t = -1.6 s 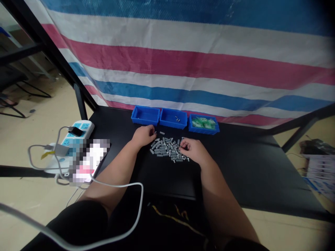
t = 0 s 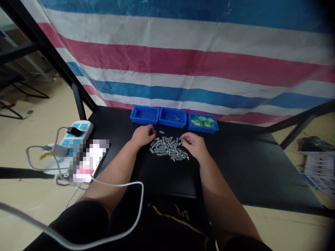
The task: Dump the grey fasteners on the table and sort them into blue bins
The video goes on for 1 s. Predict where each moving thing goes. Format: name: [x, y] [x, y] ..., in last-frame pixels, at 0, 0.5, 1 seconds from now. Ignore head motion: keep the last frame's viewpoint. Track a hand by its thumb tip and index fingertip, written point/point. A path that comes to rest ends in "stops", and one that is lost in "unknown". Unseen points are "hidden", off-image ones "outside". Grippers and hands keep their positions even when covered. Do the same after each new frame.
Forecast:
small grey fastener: [181, 139] [185, 130] [184, 115]
right hand: [181, 140]/[181, 138] [186, 130]/[185, 128] [185, 118]/[183, 116]

